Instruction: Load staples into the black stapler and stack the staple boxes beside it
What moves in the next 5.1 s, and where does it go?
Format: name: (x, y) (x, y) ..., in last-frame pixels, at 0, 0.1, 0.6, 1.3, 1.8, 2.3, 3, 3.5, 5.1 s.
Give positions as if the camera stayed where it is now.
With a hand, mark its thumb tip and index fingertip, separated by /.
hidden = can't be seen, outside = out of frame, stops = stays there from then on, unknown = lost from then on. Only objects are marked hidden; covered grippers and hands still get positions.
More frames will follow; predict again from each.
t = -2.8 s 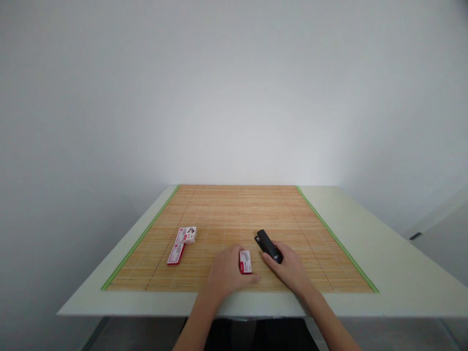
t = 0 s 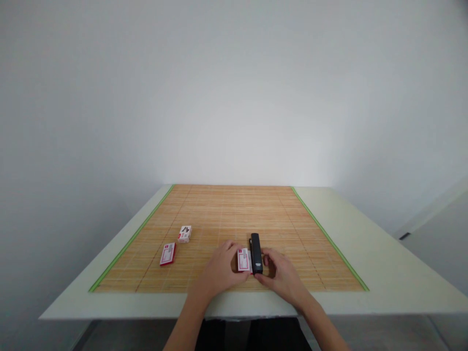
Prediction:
black stapler: (256, 253) (256, 253) (257, 253) (257, 253) (256, 253) (256, 253) (256, 253) (255, 255) (302, 248)
red staple box with white label: (167, 253) (167, 253) (167, 253) (230, 258) (247, 258) (246, 258) (246, 258) (246, 258) (295, 254)
small white staple box with black picture: (185, 233) (185, 233) (185, 233) (185, 233) (185, 233) (185, 233) (234, 237) (243, 241) (285, 236)
left hand: (248, 274)/(248, 255) (249, 275)/(249, 254) (235, 278)/(227, 234) (231, 272)/(227, 247) (254, 274)/(251, 252) (214, 236)/(212, 227) (232, 235)/(233, 237) (242, 240)/(244, 242) (291, 258)/(291, 235)
right hand: (260, 275)/(260, 255) (259, 275)/(260, 256) (259, 276)/(260, 254) (260, 275)/(260, 256) (259, 276)/(259, 258) (259, 276)/(259, 256) (255, 277)/(260, 245) (254, 276)/(255, 250) (303, 269)/(299, 250)

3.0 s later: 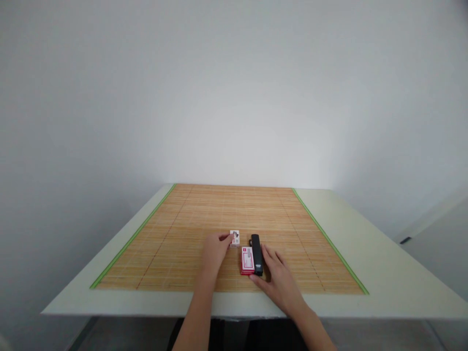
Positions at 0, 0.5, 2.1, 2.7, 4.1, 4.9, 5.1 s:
black stapler: (257, 253) (256, 255) (304, 250) (307, 251) stops
red staple box with white label: (247, 258) (247, 258) (295, 255) (298, 256) (302, 256) stops
small white staple box with black picture: (235, 237) (244, 241) (286, 237) (291, 238) stops
left hand: (233, 235)/(233, 237) (243, 240)/(244, 242) (291, 260)/(291, 237) (291, 263)/(290, 239) (294, 271)/(293, 244) stops
right hand: (255, 277)/(260, 246) (254, 277)/(255, 250) (304, 270)/(299, 252) (308, 272)/(306, 251) stops

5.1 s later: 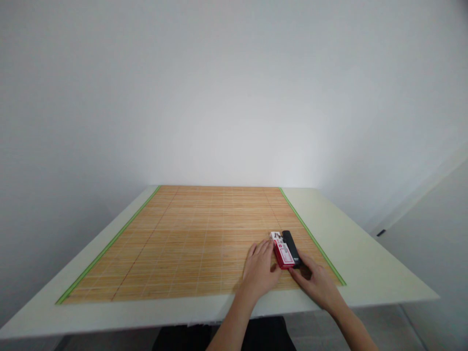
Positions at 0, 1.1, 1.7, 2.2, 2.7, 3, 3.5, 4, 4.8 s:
left hand: (280, 268)/(277, 241) (223, 252)/(220, 237) (224, 256)/(220, 237) (224, 257)/(221, 237) (223, 258)/(221, 236) (223, 257)/(220, 236) (229, 251)/(231, 236) (228, 251)/(228, 234) (226, 251)/(227, 234)
right hand: (293, 270)/(291, 249) (291, 270)/(286, 251) (233, 261)/(236, 240) (233, 262)/(236, 240) (231, 262)/(235, 240) (232, 262)/(235, 239) (234, 250)/(236, 235) (234, 250)/(236, 234) unknown

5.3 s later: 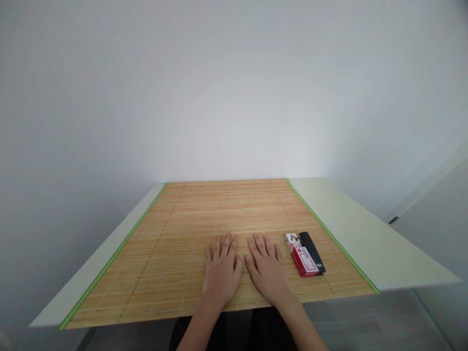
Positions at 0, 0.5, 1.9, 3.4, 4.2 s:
black stapler: (312, 253) (312, 253) (312, 253) (312, 253) (281, 249)
red staple box with white label: (306, 260) (306, 260) (306, 260) (306, 260) (273, 254)
small white staple box with black picture: (293, 241) (293, 241) (293, 241) (293, 241) (266, 237)

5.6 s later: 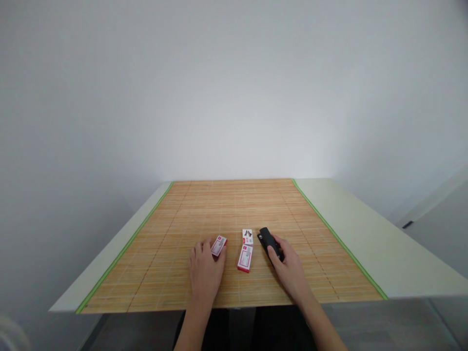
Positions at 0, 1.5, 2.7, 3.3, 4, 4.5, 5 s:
black stapler: (271, 244) (273, 245) (250, 245) (258, 243) (253, 247) stops
red and white staple box with grey picture: (244, 270) (245, 255) (258, 281) (258, 281) (256, 277) stops
left hand: (221, 247)/(216, 239) (250, 248)/(246, 243) (251, 273)/(248, 251) (250, 271)/(249, 250) (254, 287)/(255, 273) (252, 290)/(251, 269) (242, 284)/(241, 272)
right hand: (271, 248)/(270, 237) (272, 247)/(269, 239) (255, 249)/(249, 241) (288, 232)/(284, 230) (270, 274)/(268, 282) (270, 274)/(269, 271) (264, 286)/(259, 272)

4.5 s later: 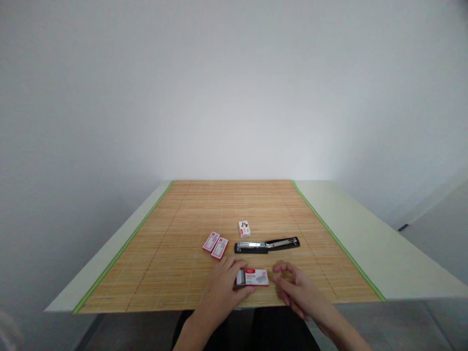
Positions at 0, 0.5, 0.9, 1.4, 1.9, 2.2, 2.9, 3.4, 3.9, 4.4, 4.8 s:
black stapler: (261, 247) (261, 247) (261, 247) (261, 247) (261, 247) (261, 247) (261, 247) (261, 247) (261, 247) (252, 241) (243, 237)
red and white staple box with grey picture: (256, 277) (254, 274) (251, 275) (251, 275) (238, 276) (238, 276) (244, 277) (254, 274) stops
left hand: (252, 289)/(251, 269) (242, 284)/(241, 271) (244, 272)/(243, 250) (247, 283)/(243, 251) (238, 285)/(239, 278) (239, 285)/(239, 277) (239, 285)/(240, 274) (242, 286)/(244, 274) (245, 272)/(246, 258) (249, 271)/(243, 249) (248, 271)/(244, 249)
right hand: (270, 273)/(269, 271) (264, 285)/(259, 271) (252, 256)/(251, 246) (243, 243)/(242, 244) (245, 276)/(242, 281) (248, 276)/(245, 282) (245, 287)/(237, 282) (266, 282)/(265, 279) (284, 259)/(283, 255) (282, 238)/(280, 232) (249, 239)/(248, 234)

